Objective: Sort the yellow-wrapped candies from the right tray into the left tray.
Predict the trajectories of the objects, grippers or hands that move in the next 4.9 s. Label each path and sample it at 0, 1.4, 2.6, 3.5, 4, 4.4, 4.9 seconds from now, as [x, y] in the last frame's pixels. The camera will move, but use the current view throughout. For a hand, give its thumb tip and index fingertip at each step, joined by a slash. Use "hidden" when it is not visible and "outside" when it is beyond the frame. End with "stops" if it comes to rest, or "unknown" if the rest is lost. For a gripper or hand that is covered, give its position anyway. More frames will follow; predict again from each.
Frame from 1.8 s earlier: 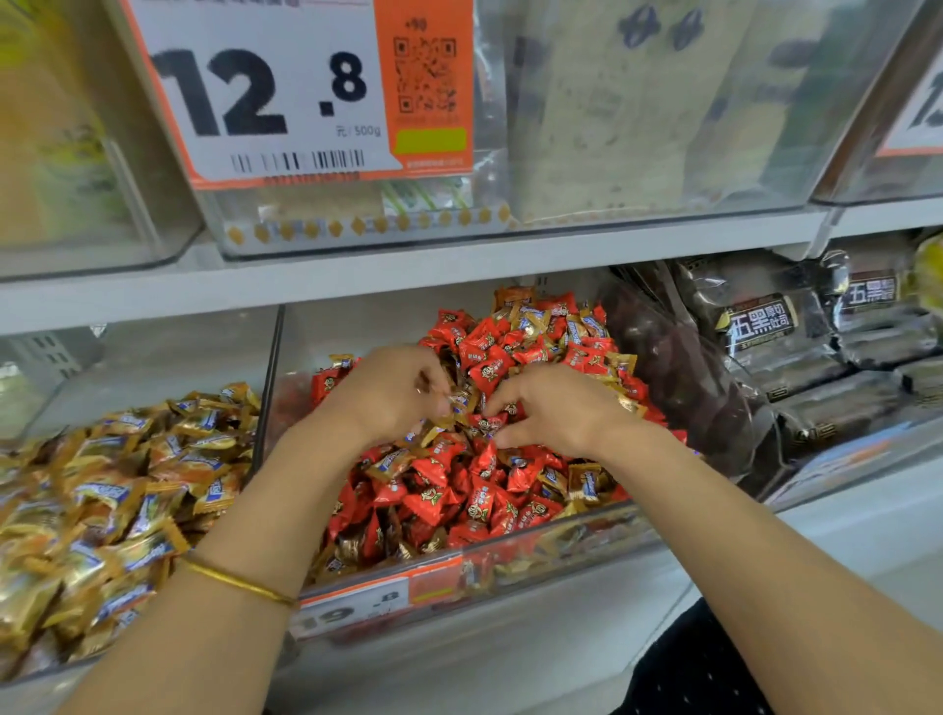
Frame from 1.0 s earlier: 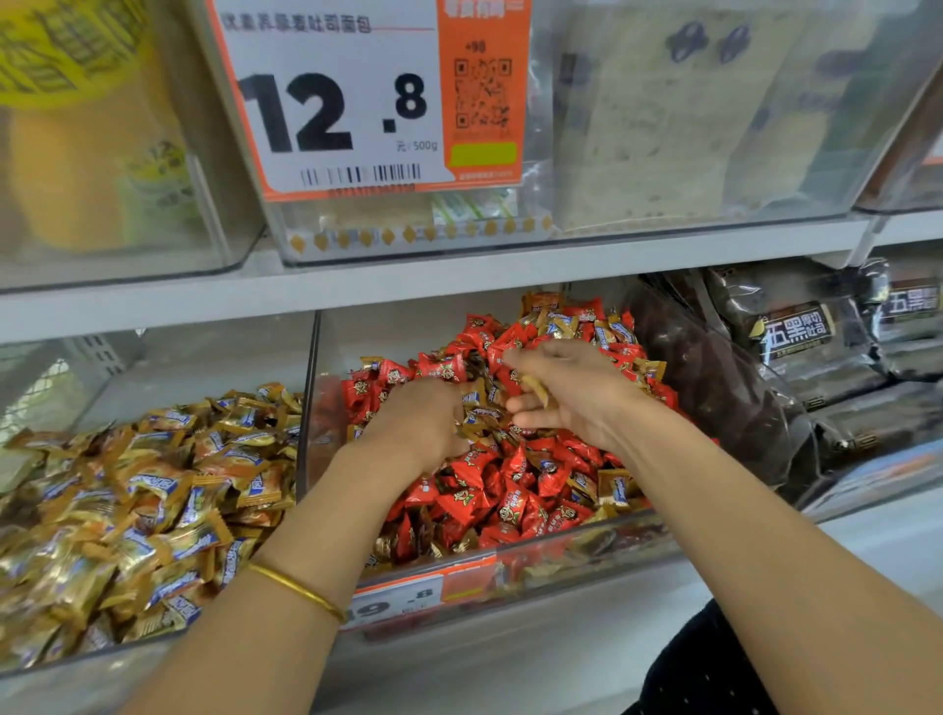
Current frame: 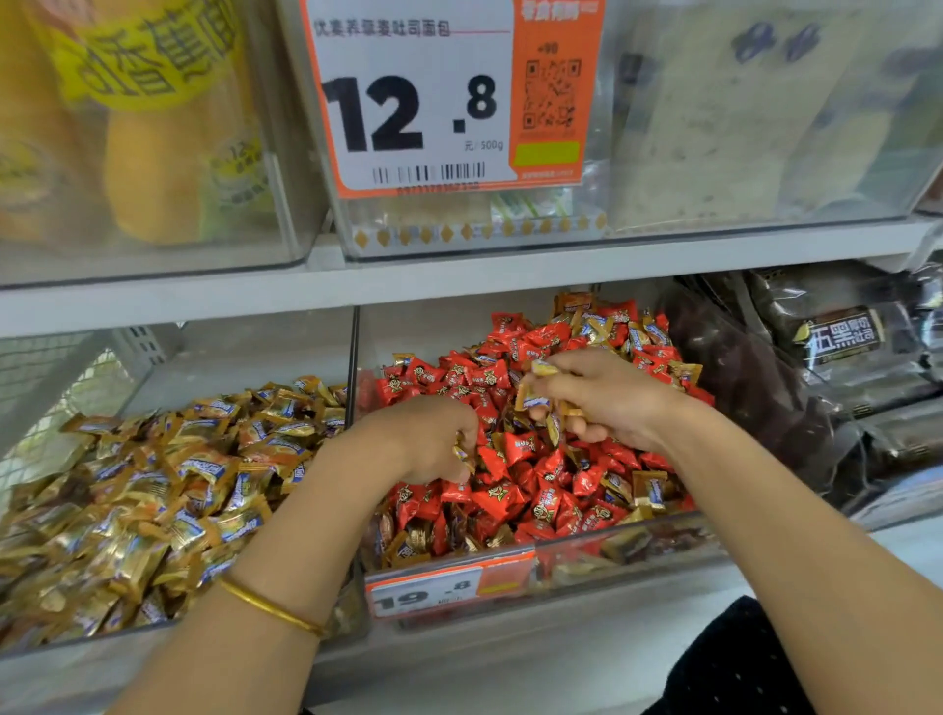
handful of yellow-wrapped candies: hidden hidden hidden [617, 384] [544, 386] [542, 407] [540, 433]
handful of yellow-wrapped candies: hidden hidden hidden hidden hidden [461, 456] [471, 431]
left hand: [471, 467]/[474, 441] [340, 394]/[389, 352] [472, 431]/[480, 422] [514, 443]/[523, 428] [440, 434]/[462, 433] [460, 456]/[463, 429] [478, 431]/[476, 426]
right hand: [531, 385]/[524, 393] [498, 373]/[460, 370] [489, 431]/[484, 400] [588, 363]/[582, 369] [509, 398]/[496, 395] [474, 458]/[467, 446] [505, 409]/[491, 416]

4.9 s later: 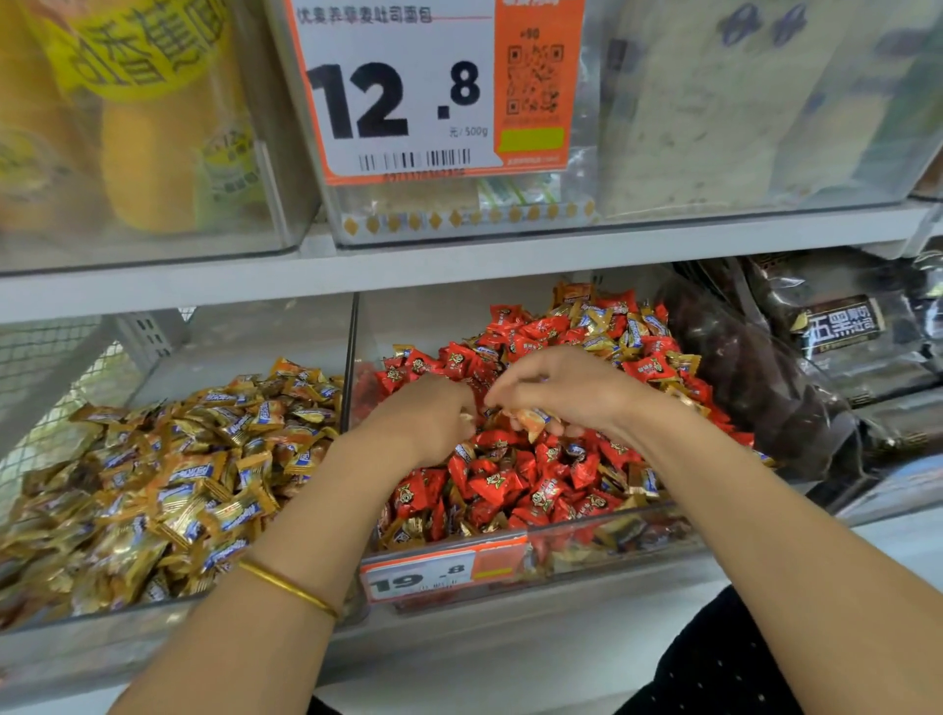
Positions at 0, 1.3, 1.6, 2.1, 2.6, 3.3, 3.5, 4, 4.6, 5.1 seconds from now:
handful of yellow-wrapped candies: [536, 422] [736, 373] [709, 389] [660, 408] [661, 391] [578, 355] [436, 373] hidden hidden hidden
handful of yellow-wrapped candies: [469, 420] hidden hidden hidden hidden [476, 339] [321, 376] hidden hidden hidden
left hand: [476, 420]/[474, 416] [566, 361]/[567, 355] [629, 426]/[613, 395] [588, 344]/[599, 343] [580, 375]/[598, 349] [515, 364]/[505, 355] [355, 409]/[357, 402] [153, 437]/[184, 327] [532, 360]/[569, 321] [534, 380]/[530, 369]
right hand: [501, 398]/[488, 405] [712, 352]/[704, 364] [676, 367]/[693, 358] [643, 438]/[631, 387] [636, 405]/[644, 405] [564, 347]/[584, 325] [409, 373]/[427, 362] [278, 364]/[281, 328] [630, 347]/[607, 352] [597, 343]/[617, 349]

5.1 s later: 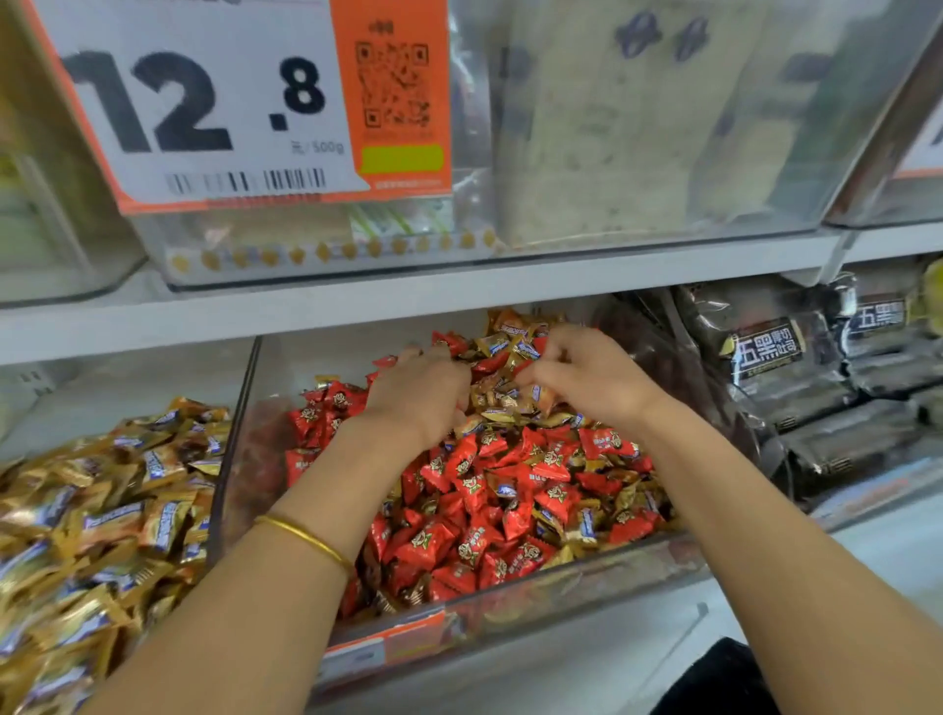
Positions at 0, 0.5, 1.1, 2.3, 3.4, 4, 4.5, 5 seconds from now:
handful of yellow-wrapped candies: hidden [500, 416] [569, 382] [507, 405] [513, 402] [500, 410] [501, 416] [526, 398]
handful of yellow-wrapped candies: hidden hidden [481, 435] [437, 379] [445, 417] [455, 421] [456, 422] [465, 423]
left hand: [467, 411]/[463, 399] [491, 444]/[485, 411] [483, 460]/[506, 420] [417, 349]/[427, 340] [459, 423]/[460, 402] [457, 417]/[481, 396] [451, 408]/[469, 377] [466, 420]/[472, 403]
right hand: [530, 371]/[549, 378] [488, 438]/[482, 422] [563, 357]/[550, 356] [501, 434]/[484, 417] [493, 430]/[486, 401] [481, 414]/[490, 410] [493, 410]/[500, 411] [536, 388]/[539, 392]

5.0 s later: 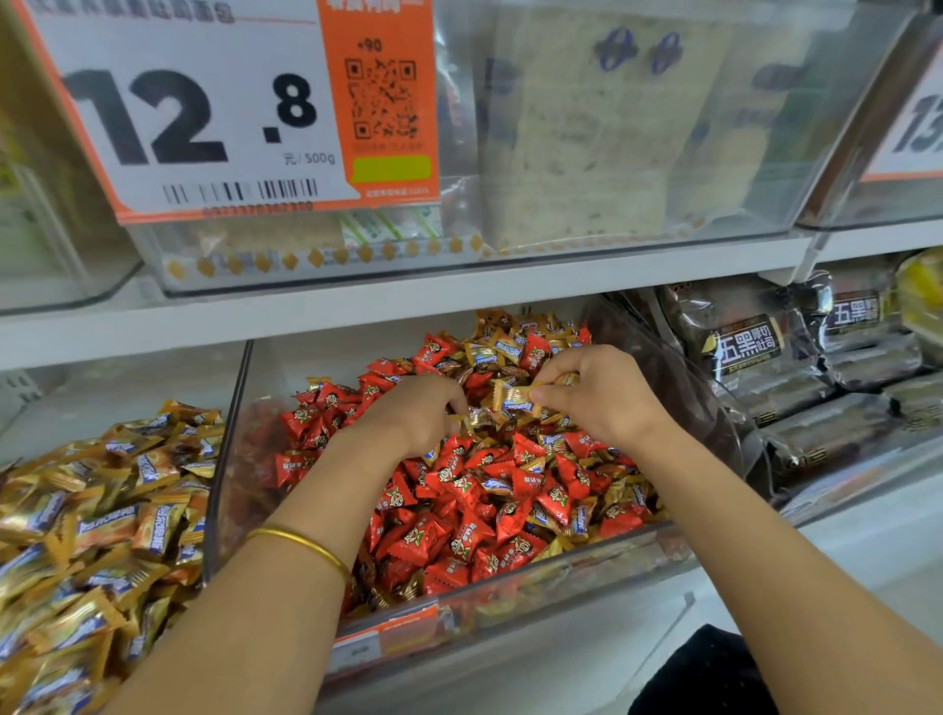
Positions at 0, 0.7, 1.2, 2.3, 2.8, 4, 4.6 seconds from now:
handful of yellow-wrapped candies: [516, 397] [425, 409] hidden hidden hidden hidden hidden
handful of yellow-wrapped candies: [457, 422] [295, 449] hidden hidden hidden hidden hidden
handful of yellow-wrapped candies: hidden hidden hidden hidden hidden [399, 397] [412, 414]
left hand: [457, 419]/[463, 402] [298, 392]/[295, 417] outside [474, 387]/[474, 347] [450, 361]/[450, 325] [382, 399]/[432, 383] [405, 416]/[413, 407]
right hand: [526, 387]/[529, 391] [419, 397]/[428, 401] outside/[45, 398] [529, 365]/[528, 325] [546, 336]/[518, 311] [502, 382]/[464, 371] [435, 492]/[424, 398]

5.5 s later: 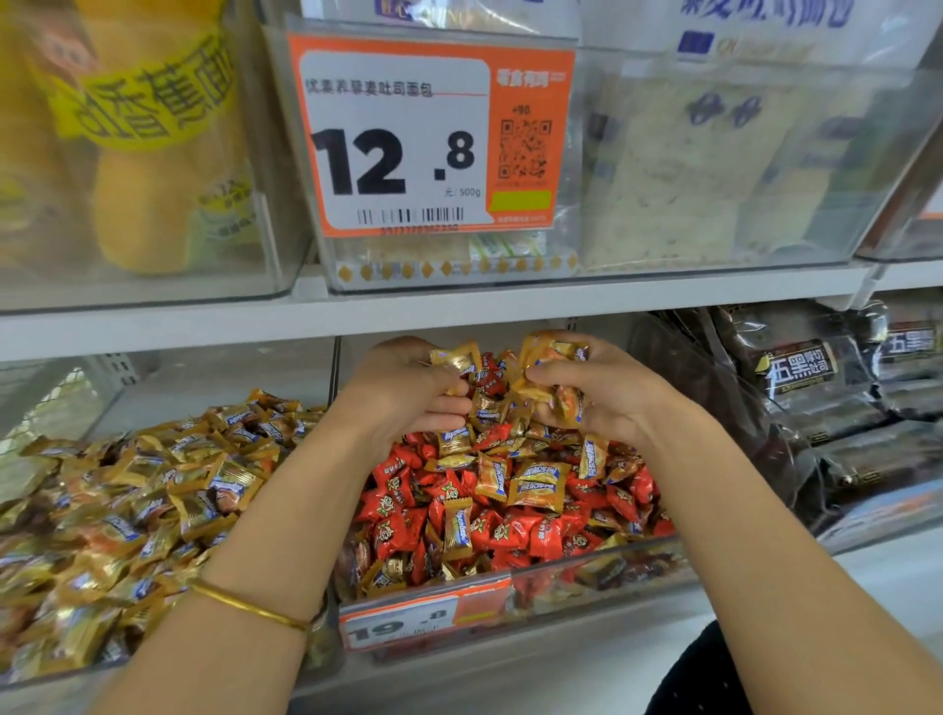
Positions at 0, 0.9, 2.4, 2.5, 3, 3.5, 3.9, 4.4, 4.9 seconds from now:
handful of yellow-wrapped candies: hidden hidden [539, 483] [539, 492] [602, 404] [605, 444] [573, 400] [532, 406] [509, 381]
handful of yellow-wrapped candies: hidden hidden [455, 390] [467, 402] [491, 436] [483, 423] [460, 487] [445, 485] [448, 495]
left hand: [462, 372]/[432, 346] [126, 456]/[103, 384] [462, 400]/[484, 391] [479, 414]/[499, 410] [509, 456]/[503, 425] [495, 445]/[514, 443] [469, 523]/[485, 507] [453, 519]/[476, 508] [460, 524]/[470, 520]
right hand: [520, 377]/[525, 344] [128, 443]/[183, 399] [514, 424]/[514, 429] [503, 493]/[512, 470] [587, 383]/[572, 382] [582, 478]/[592, 454] [562, 420]/[555, 412] [530, 431]/[528, 424] [502, 371]/[493, 370]

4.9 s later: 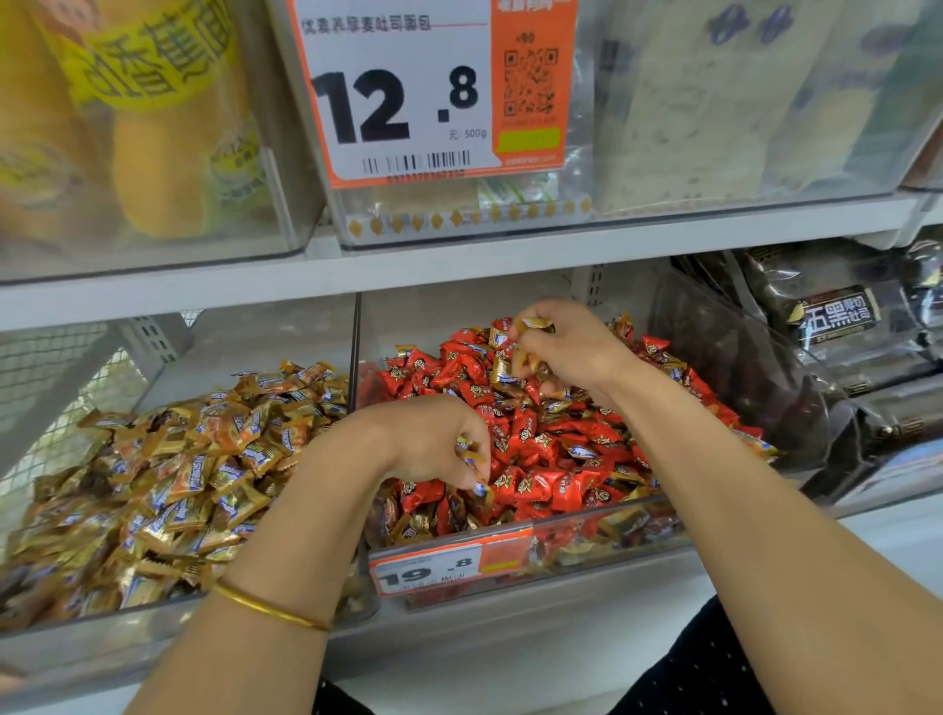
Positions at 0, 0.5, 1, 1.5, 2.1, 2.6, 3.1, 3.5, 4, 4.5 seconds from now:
handful of yellow-wrapped candies: [528, 342] [532, 358] [522, 362] [516, 368] [554, 348] [493, 390] hidden hidden hidden hidden
handful of yellow-wrapped candies: [470, 454] [454, 350] [474, 367] [463, 362] [439, 339] [360, 346] hidden hidden hidden hidden
left hand: [482, 481]/[492, 477] [453, 340]/[464, 335] [475, 372]/[477, 369] [458, 359]/[457, 359] [449, 335]/[454, 328] [375, 341]/[380, 332] [182, 354]/[177, 321] [347, 356]/[394, 317] [543, 386]/[559, 369] [491, 341]/[474, 358]
right hand: [520, 333]/[511, 332] [514, 387]/[523, 367] [506, 398]/[509, 370] [502, 401]/[499, 356] [523, 374]/[535, 350] [460, 380]/[478, 357] [181, 342]/[251, 308] [510, 341]/[480, 320] [579, 344]/[553, 338] [543, 339]/[548, 351]

